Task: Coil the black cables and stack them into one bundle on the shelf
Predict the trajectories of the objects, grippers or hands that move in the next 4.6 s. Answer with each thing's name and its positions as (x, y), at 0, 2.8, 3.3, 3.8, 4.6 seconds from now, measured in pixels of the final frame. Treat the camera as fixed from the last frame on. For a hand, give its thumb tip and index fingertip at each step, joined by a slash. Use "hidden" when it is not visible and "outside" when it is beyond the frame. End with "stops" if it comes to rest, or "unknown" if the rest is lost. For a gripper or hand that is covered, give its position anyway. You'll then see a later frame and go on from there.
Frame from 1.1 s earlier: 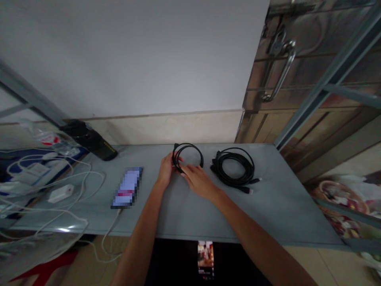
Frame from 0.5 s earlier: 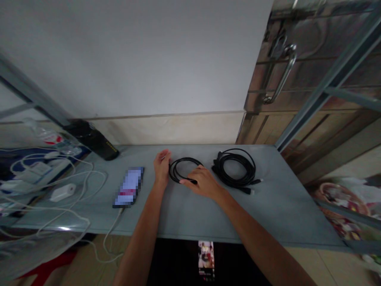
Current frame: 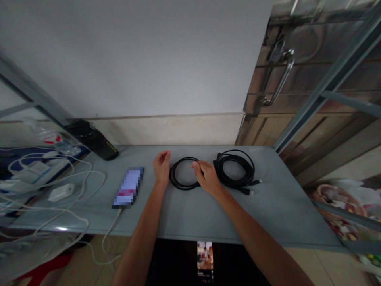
black cable: (235, 167) hidden (239, 151) (235, 105) (191, 157)
left hand: (170, 152)/(170, 153) (177, 160)/(179, 159) (179, 157)/(178, 157) (180, 155)/(178, 153) (175, 153)/(186, 152)

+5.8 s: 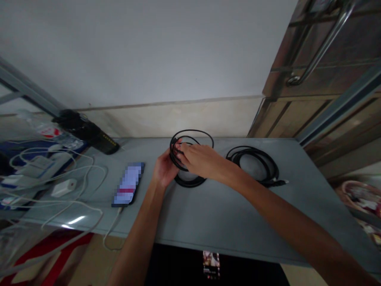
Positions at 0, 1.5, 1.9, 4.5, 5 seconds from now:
right hand: (179, 157)/(180, 149) (185, 153)/(183, 142) (188, 150)/(188, 150) (178, 182)/(171, 181) (174, 169)/(165, 157)

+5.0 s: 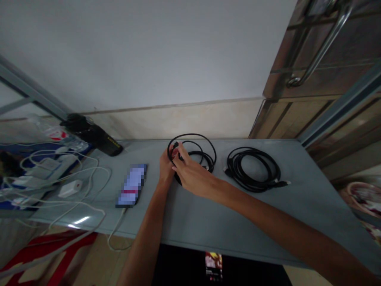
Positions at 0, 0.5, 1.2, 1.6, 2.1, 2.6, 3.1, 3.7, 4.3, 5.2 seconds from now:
black cable: (192, 154) (196, 157) (197, 160) (199, 165) (199, 166) (199, 167) (197, 169) (195, 173) (190, 176) (190, 176)
black cable: (254, 169) (254, 169) (254, 169) (254, 169) (254, 169) (254, 169) (254, 169) (260, 176) hidden (325, 162)
right hand: (176, 170)/(168, 158) (187, 178)/(175, 160) (180, 180)/(183, 169) (188, 182)/(185, 178) (191, 186)/(185, 180) (206, 187)/(203, 184) (206, 181)/(203, 171) (269, 189)/(263, 189) unknown

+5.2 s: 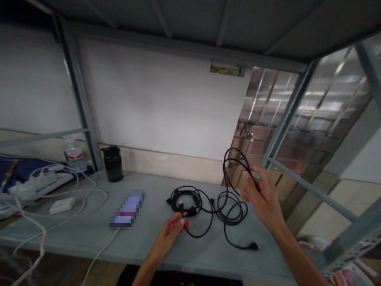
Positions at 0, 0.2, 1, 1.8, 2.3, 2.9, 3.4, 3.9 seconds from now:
black cable: (233, 179) (231, 181) (279, 197) (177, 214) (188, 212) (185, 200) stops
left hand: (183, 219)/(186, 214) (181, 218)/(183, 219) (158, 214)/(158, 210) (160, 214)/(165, 210) (173, 213)/(173, 211) (173, 198)/(170, 194) (177, 208)/(182, 196) (184, 214)/(193, 203)
right hand: (245, 175)/(244, 175) (248, 171)/(240, 170) outside (184, 219)/(173, 212) (178, 244)/(179, 234) (225, 243)/(229, 228) (226, 219)/(225, 212) (226, 217)/(226, 217)

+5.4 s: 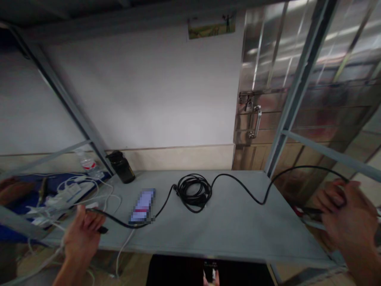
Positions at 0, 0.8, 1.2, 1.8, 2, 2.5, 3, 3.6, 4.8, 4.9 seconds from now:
black cable: (229, 179) (187, 177) (192, 185) (198, 189) (202, 192) hidden hidden hidden hidden hidden
bundle of coiled black cables: hidden hidden (193, 188) (197, 192) (201, 193) (210, 194) (212, 197) (213, 200) stops
left hand: (88, 201)/(85, 225) (193, 196)/(191, 197) (179, 191)/(181, 195) unknown
right hand: (350, 182)/(334, 189) (194, 180)/(188, 175) (189, 197)/(189, 197) (189, 213)/(193, 201) (195, 214)/(202, 205) (217, 180)/(219, 176) (217, 182)/(218, 181) (233, 170)/(234, 179) stops

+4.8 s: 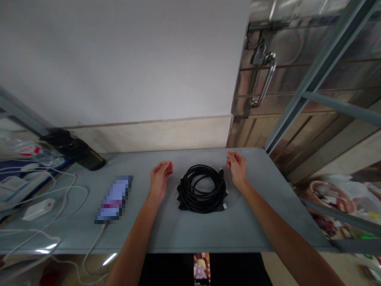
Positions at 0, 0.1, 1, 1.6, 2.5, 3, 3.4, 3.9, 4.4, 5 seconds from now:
left hand: (170, 162)/(170, 165) (170, 162)/(170, 165) (174, 162)/(175, 164) (191, 177)/(191, 167) (195, 183)/(196, 168) (191, 183)/(197, 165) (191, 179)/(195, 165) (192, 184)/(196, 166) (189, 173)/(194, 167) (170, 163)/(175, 165)
right hand: (229, 150)/(230, 161) (229, 151)/(230, 161) (228, 151)/(229, 161) (222, 153)/(221, 163) (205, 173)/(204, 167) (209, 177)/(203, 166) (211, 177)/(203, 166) (210, 173)/(205, 167) (216, 157)/(212, 163) (232, 150)/(227, 160)

